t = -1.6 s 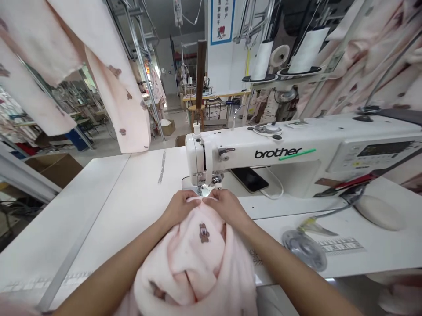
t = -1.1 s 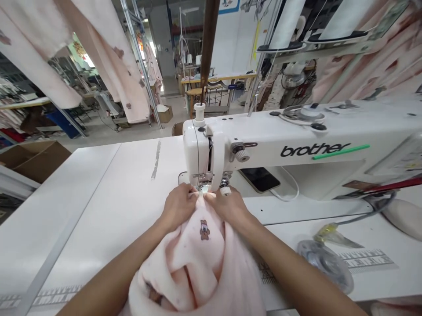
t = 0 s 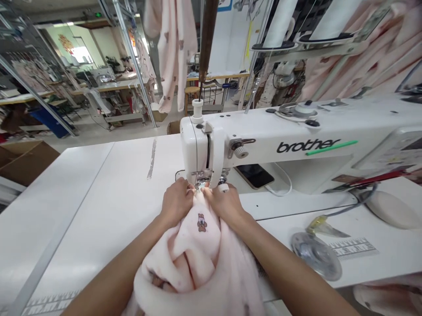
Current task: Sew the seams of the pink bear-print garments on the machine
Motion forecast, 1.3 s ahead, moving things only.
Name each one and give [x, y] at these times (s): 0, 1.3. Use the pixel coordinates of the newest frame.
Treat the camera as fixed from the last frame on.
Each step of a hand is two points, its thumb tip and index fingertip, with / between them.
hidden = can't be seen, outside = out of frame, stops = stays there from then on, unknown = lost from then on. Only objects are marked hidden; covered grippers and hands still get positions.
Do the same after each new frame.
right hand: [207, 189]/[206, 191] [218, 182]/[215, 189]

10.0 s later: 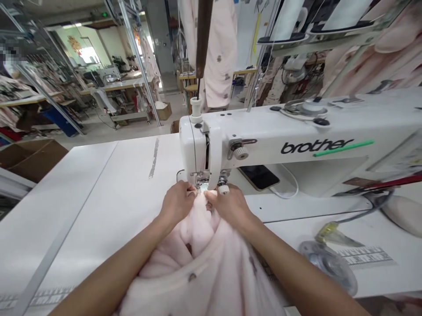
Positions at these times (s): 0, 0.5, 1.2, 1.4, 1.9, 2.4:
left hand: [192, 193]/[195, 192] [190, 191]/[193, 190] [190, 188]/[190, 189] [189, 187]/[190, 185] [189, 187]/[192, 184] [187, 191]/[192, 189]
right hand: [213, 195]/[213, 202] [212, 193]/[211, 199] [212, 191]/[210, 193] [212, 191]/[210, 191] [210, 188]/[211, 196] [217, 184]/[215, 195]

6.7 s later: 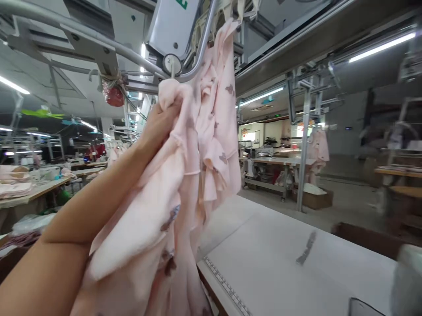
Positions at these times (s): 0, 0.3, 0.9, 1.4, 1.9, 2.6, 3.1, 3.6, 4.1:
pink bear-print garment: [152, 219] [194, 241] outside outside outside outside outside outside outside

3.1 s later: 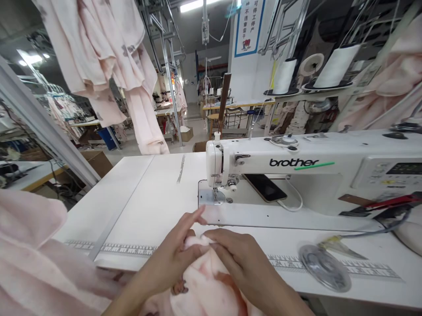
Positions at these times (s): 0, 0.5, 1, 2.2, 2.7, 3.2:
pink bear-print garment: [204, 285] [208, 254] [213, 243] [211, 250] stops
left hand: [205, 242]/[207, 217] [217, 201]/[217, 208] [211, 194]/[213, 197] [210, 192]/[212, 194] [210, 190]/[212, 191] [210, 190]/[212, 190]
right hand: [213, 240]/[203, 249] [222, 202]/[227, 210] [223, 195]/[223, 198] [224, 195]/[224, 196] [223, 193]/[225, 195] [223, 192]/[225, 196]

